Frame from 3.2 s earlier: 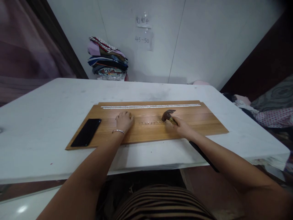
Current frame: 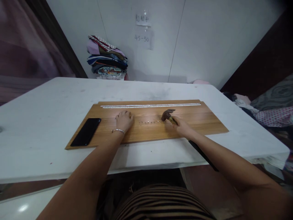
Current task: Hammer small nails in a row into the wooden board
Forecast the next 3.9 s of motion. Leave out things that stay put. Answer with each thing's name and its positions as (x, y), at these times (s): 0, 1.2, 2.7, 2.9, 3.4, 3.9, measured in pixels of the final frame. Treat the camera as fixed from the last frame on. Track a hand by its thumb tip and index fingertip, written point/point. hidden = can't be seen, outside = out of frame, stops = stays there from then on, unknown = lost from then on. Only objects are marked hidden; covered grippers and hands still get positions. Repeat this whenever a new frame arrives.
claw hammer with yellow and black handle: (173, 120) (173, 121) (174, 122) (174, 122) (174, 121) (175, 113)
left hand: (132, 115)/(132, 116) (132, 115)/(131, 116) (133, 116)/(132, 120) (134, 117)/(133, 120) (119, 116)/(119, 116) (118, 115)/(117, 116)
right hand: (169, 124)/(167, 120) (170, 124)/(168, 121) (173, 125)/(168, 120) (173, 125)/(169, 120) (173, 125)/(169, 120) (172, 114)/(170, 113)

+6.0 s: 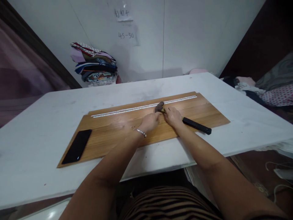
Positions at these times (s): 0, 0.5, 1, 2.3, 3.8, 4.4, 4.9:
claw hammer with yellow and black handle: (175, 117) (175, 116) (175, 116) (175, 116) (177, 130) stops
small metal nail: (159, 117) (159, 116) (159, 116) (159, 123) stops
left hand: (157, 120)/(162, 116) (158, 120)/(162, 116) (158, 121)/(162, 116) (126, 118)/(126, 114) (126, 120)/(126, 119) stops
right hand: (164, 113)/(165, 110) (165, 113)/(165, 111) (165, 113)/(165, 111) (165, 113)/(165, 111) (166, 122)/(171, 123) (166, 123)/(170, 125) (165, 124)/(169, 124)

